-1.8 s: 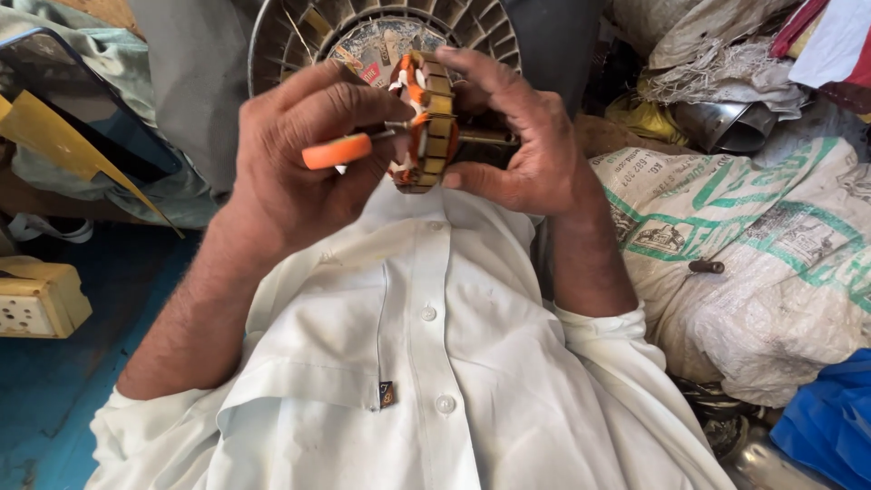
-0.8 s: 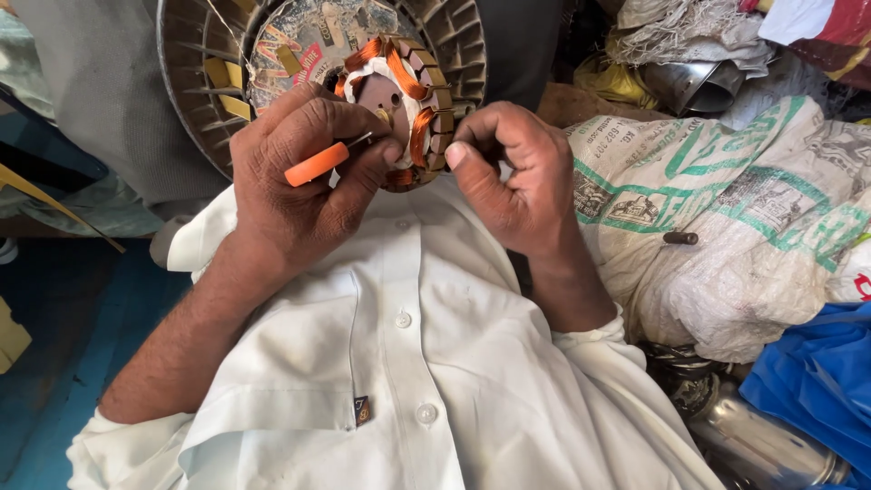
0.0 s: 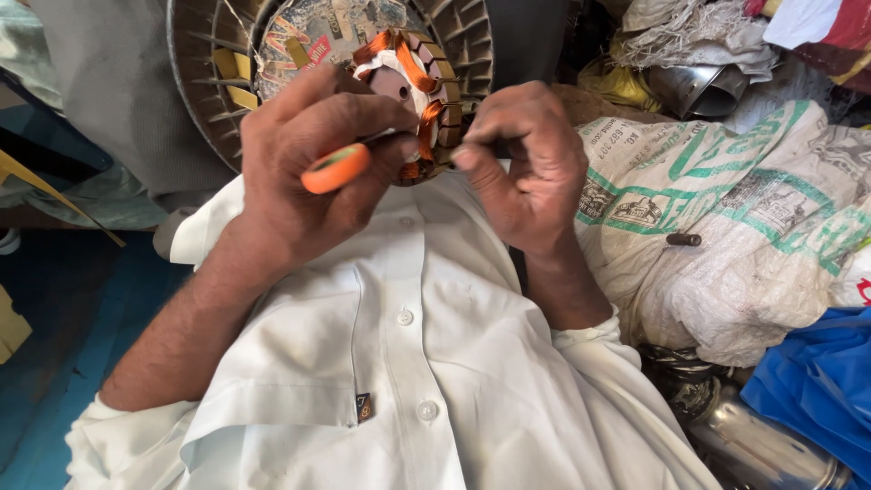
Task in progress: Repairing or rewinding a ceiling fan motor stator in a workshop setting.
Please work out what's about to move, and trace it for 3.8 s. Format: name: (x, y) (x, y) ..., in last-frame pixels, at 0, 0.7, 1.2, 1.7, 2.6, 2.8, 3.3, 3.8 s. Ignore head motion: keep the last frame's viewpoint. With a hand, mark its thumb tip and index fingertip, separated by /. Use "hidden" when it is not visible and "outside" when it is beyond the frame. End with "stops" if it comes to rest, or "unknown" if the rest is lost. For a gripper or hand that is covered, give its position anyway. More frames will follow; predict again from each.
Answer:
fan motor stator with copper windings: (406, 103) (412, 107) (438, 87) (455, 88) (441, 101) (436, 97) (439, 100) (440, 105)
orange-handled scissors: (343, 163) (321, 148) (427, 186) (461, 178) (418, 156) (410, 154) (390, 203) (400, 201)
left hand: (413, 140)/(399, 120) (403, 124)/(390, 100) (460, 178)/(452, 137) (461, 138)/(468, 93) (442, 143)/(438, 97) (433, 129)/(427, 101) (446, 173)/(452, 145) (454, 171)/(457, 128)
right hand: (451, 149)/(474, 138) (472, 146)/(488, 117) (449, 182)/(474, 132) (483, 118)/(487, 115) (468, 116)/(479, 93) (462, 117)/(474, 97) (488, 148)/(489, 145) (463, 154)/(474, 143)

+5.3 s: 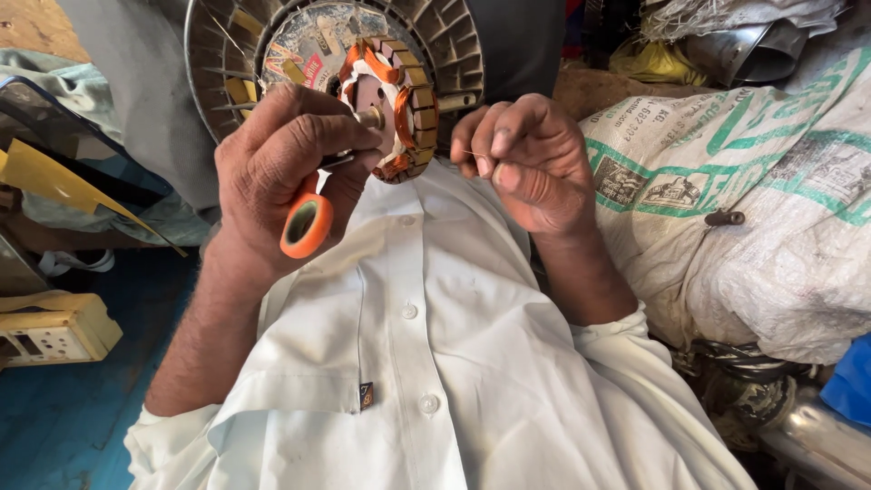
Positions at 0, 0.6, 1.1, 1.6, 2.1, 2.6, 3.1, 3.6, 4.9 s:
orange-handled scissors: (309, 212) (373, 233) (352, 231) (392, 242) (292, 229) (327, 239) (315, 236) (349, 246) (321, 235)
left hand: (376, 148)/(369, 131) (396, 181)/(419, 152) (391, 173)/(406, 145) (406, 195)/(438, 159) (351, 148)/(348, 133) (371, 162)/(377, 145) (359, 159)/(364, 141) (380, 183)/(408, 157) (358, 170)/(365, 140)
right hand: (503, 174)/(501, 146) (514, 161)/(512, 139) (470, 153)/(460, 142) (523, 126)/(512, 116) (441, 153)/(451, 134) (449, 132)/(463, 126) (429, 151)/(440, 135) (432, 135)/(442, 132) (441, 145)/(451, 142)

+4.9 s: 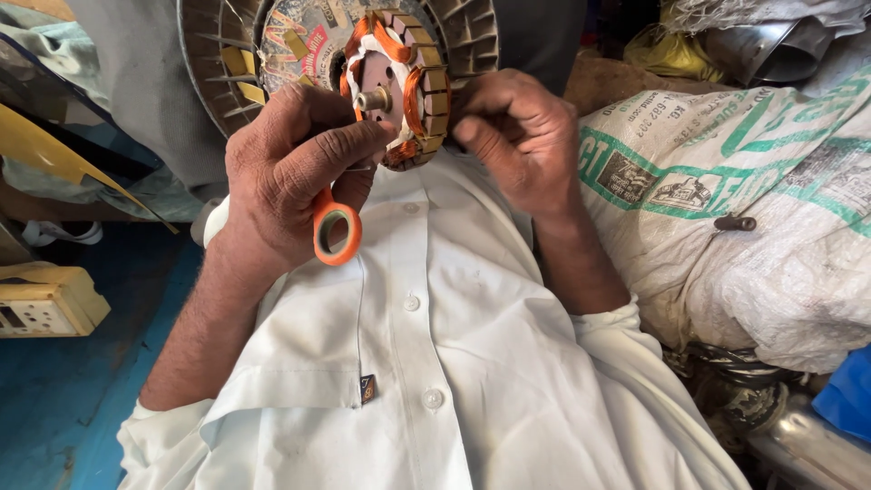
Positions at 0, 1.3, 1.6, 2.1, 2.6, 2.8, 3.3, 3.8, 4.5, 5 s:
fan motor stator with copper windings: (396, 91) (393, 91) (392, 93) (378, 103) (311, 125) (322, 127) (326, 122) (329, 117) (325, 116) (336, 110)
orange-handled scissors: (333, 222) (344, 227) (304, 224) (348, 229) (275, 188) (252, 171) (246, 173) (280, 181) stops
left hand: (373, 154)/(386, 123) (387, 157)/(395, 127) (365, 143)/(371, 118) (402, 192)/(358, 96) (351, 216)/(283, 108) (351, 212)/(286, 124) (326, 176)/(285, 134) (349, 185)/(298, 130) (351, 183)/(300, 125) (353, 181)/(305, 125)
right hand: (460, 132)/(469, 129) (455, 76)/(473, 67) (455, 102)/(467, 96) (407, 176)/(426, 126) (352, 185)/(317, 131) (372, 169)/(346, 109) (370, 144)/(351, 130) (359, 149)/(343, 131) (346, 155)/(338, 145) (362, 136)/(361, 130)

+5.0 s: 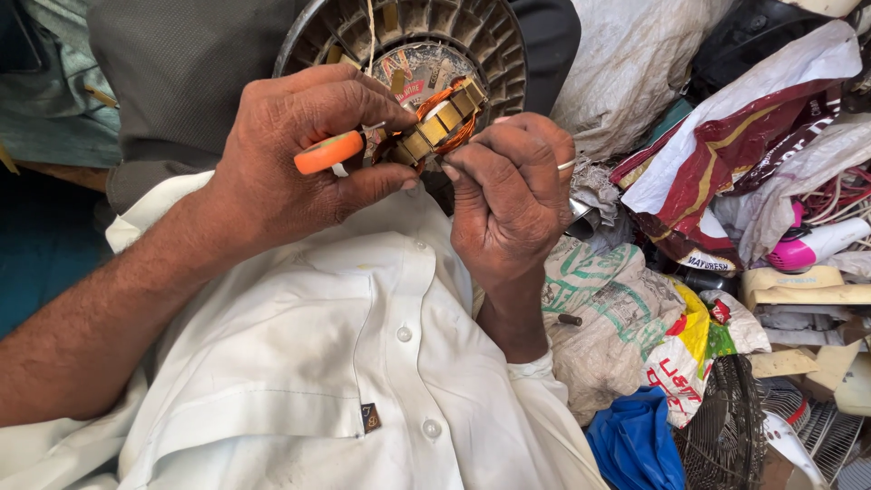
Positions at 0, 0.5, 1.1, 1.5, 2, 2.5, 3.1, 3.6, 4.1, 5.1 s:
fan motor stator with copper windings: (438, 125) (450, 125) (464, 127) (463, 127) (460, 128) (467, 130) (462, 130) (457, 133) (477, 130) (478, 123)
orange-handled scissors: (336, 151) (341, 155) (345, 171) (352, 177) (354, 178) (353, 178) (351, 182) (360, 207) (458, 248) (444, 246)
left hand: (412, 188)/(404, 121) (419, 189)/(408, 123) (429, 189)/(429, 129) (433, 192)/(436, 129) (430, 191)/(435, 132) (431, 190)/(435, 133) (432, 193)/(434, 136) (440, 199)/(444, 140) (475, 192)/(510, 161) (462, 187)/(493, 157)
right hand: (438, 156)/(456, 153) (479, 178)/(501, 168) (523, 162)/(524, 135) (491, 143)/(494, 149) (503, 131)/(504, 137) (532, 151)/(531, 116) (493, 151)/(501, 145) (494, 134)/(482, 162) (515, 139)/(473, 162) (507, 173)/(476, 161)

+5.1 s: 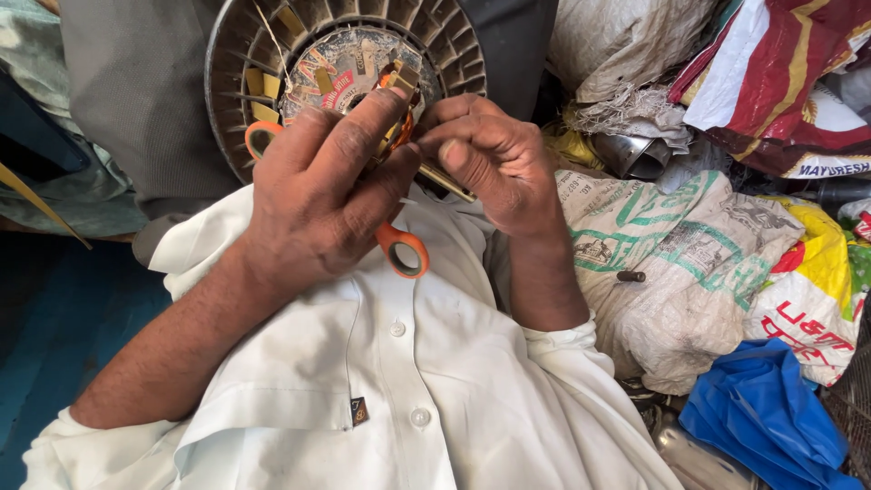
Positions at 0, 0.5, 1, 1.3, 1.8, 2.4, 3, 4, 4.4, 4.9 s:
fan motor stator with copper windings: (397, 112) (395, 107) (400, 107) (397, 107) (388, 101) (386, 111) (380, 114) (386, 106) (389, 107) (381, 127)
orange-handled scissors: (392, 242) (405, 231) (398, 235) (392, 234) (403, 218) (369, 243) (349, 227) (344, 165) (345, 155) (298, 143)
left hand: (400, 179)/(412, 142) (404, 178)/(416, 142) (401, 184)/(420, 141) (399, 180)/(420, 137) (408, 162)/(401, 126) (392, 185)/(398, 155) (384, 170)/(367, 158) (409, 135)/(352, 115) (380, 112)/(343, 117) (366, 120)/(343, 110)
right hand: (448, 150)/(423, 147) (453, 160)/(441, 166) (445, 146)/(450, 136) (416, 144)/(429, 127) (415, 138)/(422, 117) (412, 118)/(425, 107) (418, 105)/(426, 109) (403, 117)/(423, 112) (403, 114)/(423, 108) (409, 108)/(427, 106)

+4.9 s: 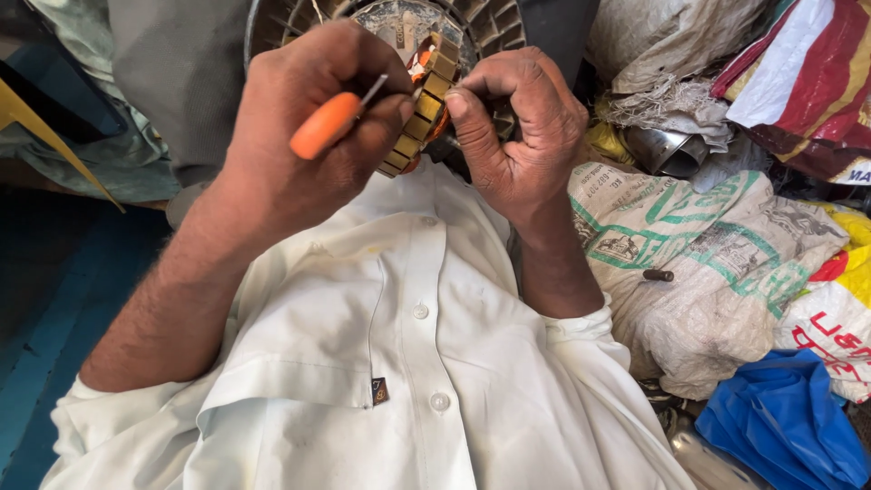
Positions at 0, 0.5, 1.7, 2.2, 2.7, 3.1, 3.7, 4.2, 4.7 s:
fan motor stator with copper windings: (423, 106) (426, 109) (432, 102) (428, 87) (453, 106) (457, 80) (454, 67) (461, 50) (470, 45)
orange-handled scissors: (338, 118) (306, 108) (336, 161) (383, 138) (375, 111) (363, 112) (386, 119) (381, 106) (435, 143)
left hand: (408, 98)/(386, 86) (412, 112)/(391, 85) (419, 125)/(397, 109) (448, 113)/(419, 90) (442, 104)/(414, 99) (442, 86)/(424, 71) (441, 89)/(421, 69) (451, 84)/(437, 59) (458, 92)/(456, 43)
right hand: (453, 88)/(472, 87) (436, 158)/(456, 142) (450, 99)/(459, 84) (453, 89)/(468, 79) (491, 113)/(496, 98) (478, 105)/(492, 77) (470, 102)/(482, 67) (469, 95)/(477, 80) (489, 87)/(492, 87)

